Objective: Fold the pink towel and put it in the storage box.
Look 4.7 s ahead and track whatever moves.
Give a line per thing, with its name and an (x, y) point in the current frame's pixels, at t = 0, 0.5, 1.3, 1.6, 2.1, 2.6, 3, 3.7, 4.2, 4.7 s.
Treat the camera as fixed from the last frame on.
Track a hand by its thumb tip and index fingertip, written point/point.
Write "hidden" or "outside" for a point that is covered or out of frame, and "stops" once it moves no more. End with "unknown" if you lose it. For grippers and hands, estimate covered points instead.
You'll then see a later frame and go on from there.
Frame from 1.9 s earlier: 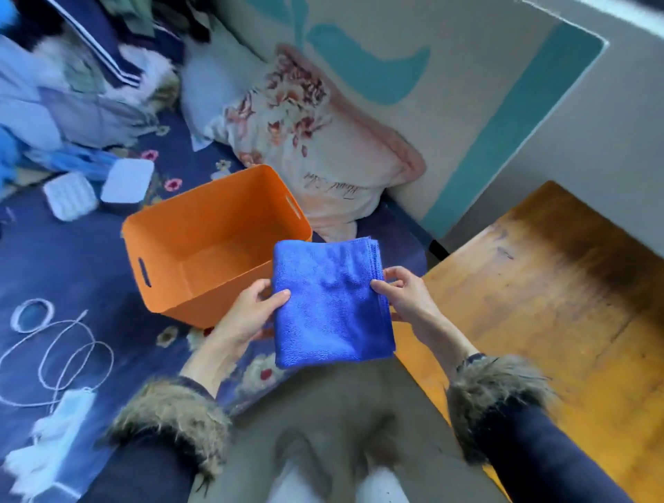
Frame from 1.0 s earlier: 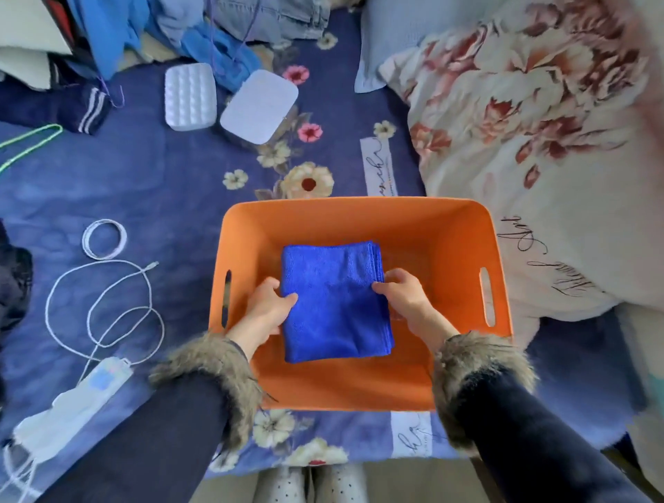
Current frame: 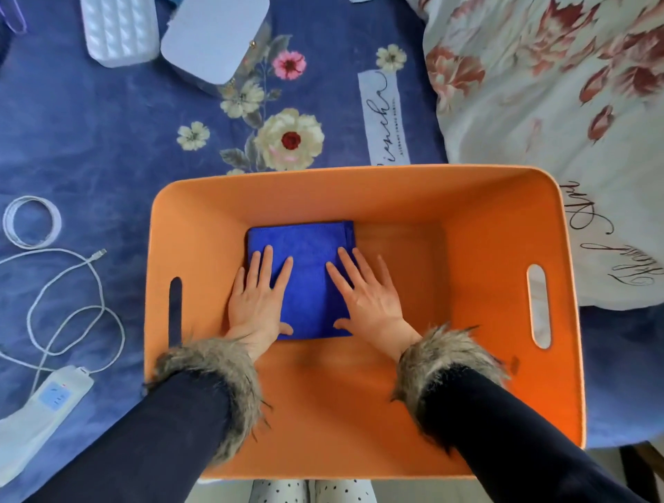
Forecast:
left hand: (295, 325)/(286, 251) (307, 327)/(296, 277) unknown
right hand: (334, 318)/(329, 257) (365, 341)/(382, 271) unknown

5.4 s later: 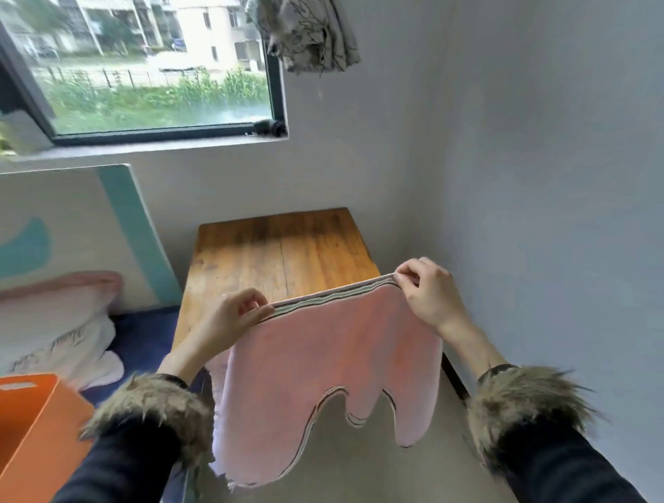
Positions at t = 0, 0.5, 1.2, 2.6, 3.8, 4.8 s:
pink towel with striped border: (324, 358) (291, 309) (287, 278) (300, 273) (300, 281) (287, 281)
left hand: (272, 311)/(268, 313) (240, 272)/(233, 274) (245, 224)/(245, 227) (253, 263)/(256, 267) (240, 260)/(238, 263) (197, 264)/(200, 265)
right hand: (396, 274)/(395, 280) (332, 244)/(337, 248) (314, 213)/(315, 218) (270, 264)/(273, 264) (265, 274)/(273, 262) (264, 274)/(272, 262)

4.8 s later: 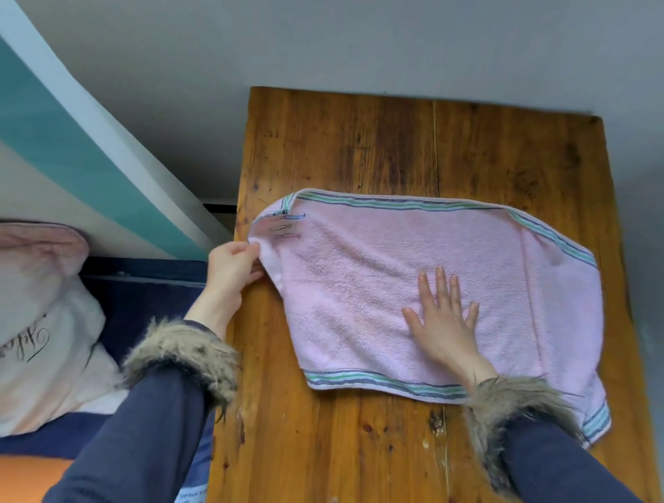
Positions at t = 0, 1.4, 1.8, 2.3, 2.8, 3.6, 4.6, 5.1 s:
pink towel with striped border: (431, 296) (413, 294) (405, 301) (374, 275) (338, 308) (406, 290) (437, 308) (471, 311)
left hand: (258, 244)/(265, 251) (251, 339)/(231, 334) (247, 381)/(229, 356) (228, 372)/(214, 360) (229, 376)/(223, 365) (245, 379)/(243, 315) (505, 351)/(514, 315) (521, 344)/(516, 323)
right hand: (405, 306)/(423, 270) (363, 322)/(367, 280) (303, 376)/(308, 319) (267, 256)/(261, 218) (244, 236)/(249, 200) (324, 289)/(323, 251) (613, 315)/(604, 318) (608, 300)/(595, 285)

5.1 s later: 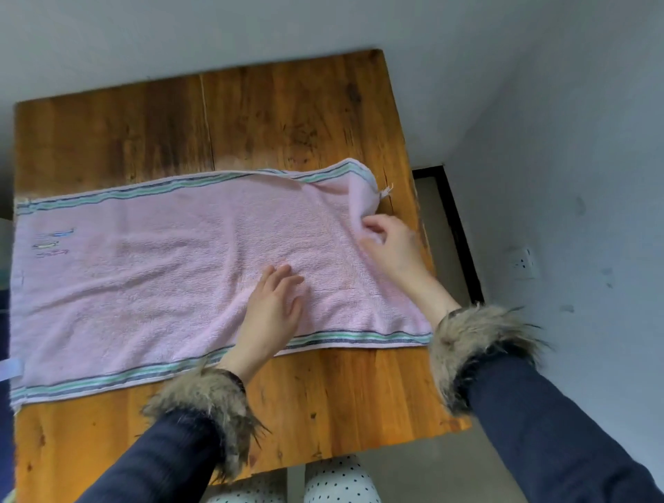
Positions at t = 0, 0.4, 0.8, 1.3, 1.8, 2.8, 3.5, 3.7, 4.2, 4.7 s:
pink towel with striped border: (213, 275) (208, 273) (204, 272) (208, 272) (171, 276) (125, 287) (37, 310) (89, 301) (123, 286) (201, 315)
left hand: (298, 295)/(300, 276) (328, 283)/(322, 283) (324, 251)/(325, 259) (322, 230)/(320, 238) (253, 278)/(249, 281) (202, 298)/(201, 314) outside (7, 353)/(6, 344) (61, 328)/(25, 309) (110, 288)/(119, 247)
right hand: (363, 233)/(359, 221) (345, 213)/(350, 205) (354, 262)/(360, 256) (350, 283)/(355, 288) (305, 216)/(302, 212) (194, 174)/(200, 173) outside (33, 219)/(32, 185) (130, 266)/(128, 212) (253, 318)/(259, 261)

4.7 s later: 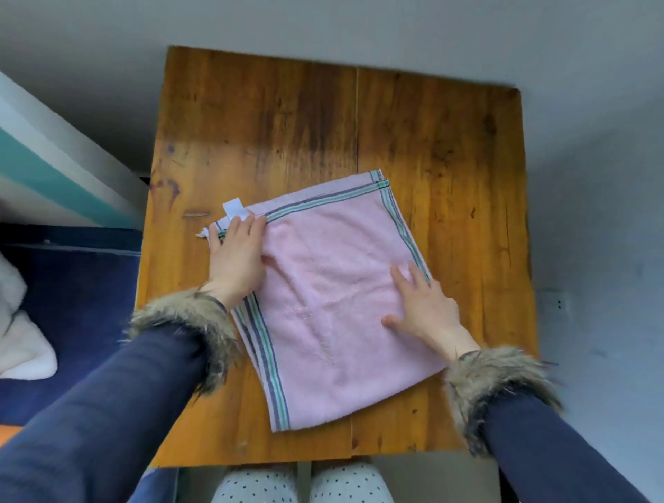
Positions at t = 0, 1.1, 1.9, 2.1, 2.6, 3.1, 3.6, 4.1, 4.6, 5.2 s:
pink towel with striped border: (332, 301) (368, 315) (363, 315) (363, 315) (371, 307) (386, 178) (410, 142) (398, 134) (411, 71) (361, 282)
left hand: (249, 256)/(261, 218) (256, 223)/(265, 232) (269, 229)/(265, 229) (271, 226)/(265, 227) (253, 208)/(257, 213) (156, 16)/(161, 14) outside outside (172, 54)/(189, 48) (246, 320)/(252, 321)
right hand: (382, 314)/(392, 262) (449, 203)/(455, 197) (407, 209)/(411, 204) (405, 213)/(410, 209) (451, 184)/(447, 190) (623, 84)/(632, 81) outside outside (606, 114)/(587, 106) (468, 325)/(463, 324)

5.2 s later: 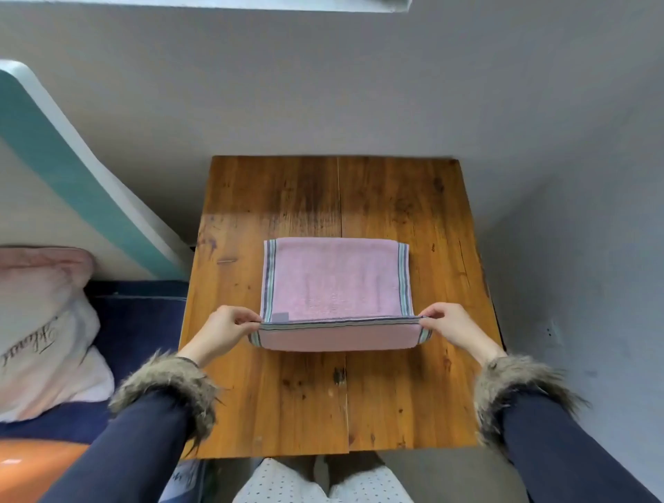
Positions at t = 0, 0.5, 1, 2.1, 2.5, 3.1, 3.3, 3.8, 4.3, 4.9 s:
pink towel with striped border: (337, 292) (337, 275) (337, 269) (338, 277) (336, 274) (337, 275) (336, 274) (344, 270) (371, 269) (376, 273)
left hand: (259, 322)/(263, 324) (263, 241)/(265, 241) (270, 227)/(273, 225) (297, 269)/(295, 249) (280, 263)/(280, 245) (271, 274)/(266, 277) (269, 272)/(268, 274) (307, 248)/(305, 238) (395, 263)/(391, 252) (404, 277)/(404, 263)
right hand: (419, 320)/(416, 320) (411, 242)/(410, 240) (408, 235)/(406, 233) (379, 259)/(383, 241) (362, 260)/(372, 241) (323, 284)/(332, 262) (323, 284)/(331, 262) (361, 264)/(360, 253) (417, 286)/(408, 283) (419, 268)/(409, 267)

